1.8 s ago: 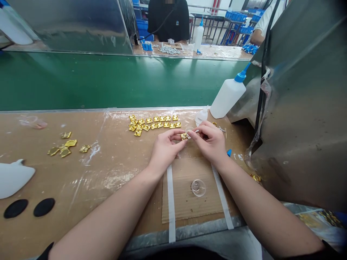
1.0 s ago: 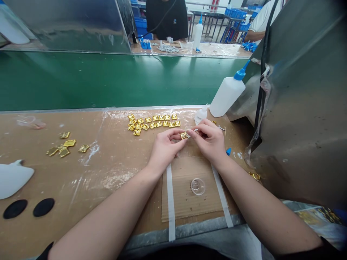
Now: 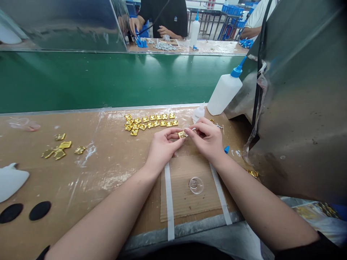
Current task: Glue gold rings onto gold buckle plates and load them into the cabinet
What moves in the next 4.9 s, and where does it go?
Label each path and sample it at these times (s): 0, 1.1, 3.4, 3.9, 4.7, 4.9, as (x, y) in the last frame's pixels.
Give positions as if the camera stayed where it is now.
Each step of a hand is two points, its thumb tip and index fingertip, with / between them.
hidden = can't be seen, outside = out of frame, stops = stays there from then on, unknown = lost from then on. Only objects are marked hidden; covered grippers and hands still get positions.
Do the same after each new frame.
gold buckle plate: (182, 135) (181, 135) (207, 149) hidden hidden hidden
left hand: (188, 138)/(184, 132) (187, 138)/(183, 132) (230, 173)/(193, 136) unknown

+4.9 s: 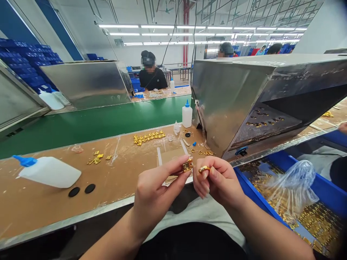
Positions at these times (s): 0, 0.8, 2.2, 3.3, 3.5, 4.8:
gold buckle plate: (188, 166) (190, 163) (194, 167) (180, 169) (179, 168) (186, 183)
gold ring: (204, 169) (193, 164) (196, 168) (176, 173) (175, 173) (181, 186)
left hand: (186, 173)/(188, 158) (186, 173)/(191, 158) (192, 174)/(196, 163) (180, 172)/(175, 169) (179, 171)/(175, 168) (186, 185)/(188, 186)
right hand: (211, 172)/(206, 179) (194, 168)/(193, 176) (195, 173)/(198, 175) (181, 182)/(182, 167) (181, 184)/(179, 166) (185, 192)/(180, 179)

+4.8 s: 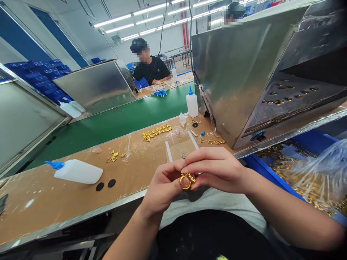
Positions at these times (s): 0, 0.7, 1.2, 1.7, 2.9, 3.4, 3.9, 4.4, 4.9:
gold buckle plate: (191, 178) (196, 185) (193, 182) (183, 168) (181, 173) (183, 170) (181, 172) (169, 161) (170, 159)
gold ring: (185, 182) (189, 189) (187, 186) (181, 173) (182, 175) (183, 172) (181, 174) (168, 163) (170, 161)
left hand: (191, 181)/(193, 181) (196, 190)/(194, 190) (193, 184)/(192, 185) (182, 171)/(184, 167) (183, 177)/(185, 170) (185, 176)/(187, 170) (183, 177)/(185, 171) (174, 163)/(172, 162) (173, 161)/(172, 162)
right hand: (191, 188)/(184, 175) (195, 195)/(187, 181) (194, 192)/(185, 179) (191, 175)/(176, 164) (186, 185)/(187, 176) (187, 179)/(189, 179) (185, 182)/(187, 179) (190, 171)/(187, 165) (188, 170)/(185, 165)

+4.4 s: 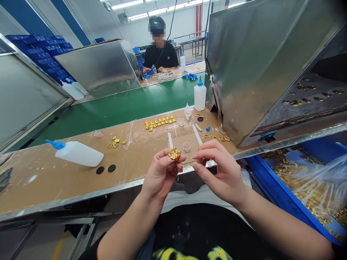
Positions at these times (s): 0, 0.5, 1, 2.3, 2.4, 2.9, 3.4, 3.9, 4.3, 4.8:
gold buckle plate: (175, 153) (175, 151) (180, 151) (179, 156) (175, 154) (158, 133) stops
gold ring: (173, 155) (174, 153) (179, 153) (179, 157) (175, 155) (157, 134) stops
gold buckle plate: hidden hidden hidden (148, 128) (148, 128) (148, 128) (146, 126) (162, 139) (186, 164) (185, 167)
left hand: (179, 156)/(176, 154) (177, 154)/(175, 154) (183, 154)/(182, 153) (182, 157)/(183, 155) (181, 156)/(180, 156) (163, 134)/(162, 134) (151, 127)/(149, 128) (163, 145)/(162, 147) (186, 178)/(185, 175) (190, 170)/(186, 182)
right hand: (195, 166)/(194, 160) (193, 164)/(191, 159) (186, 163)/(182, 148) (184, 162)/(180, 155) (182, 161)/(177, 153) (191, 194)/(184, 192) (197, 193)/(196, 198) (193, 181)/(188, 178) (190, 180)/(186, 167) (191, 180)/(187, 169)

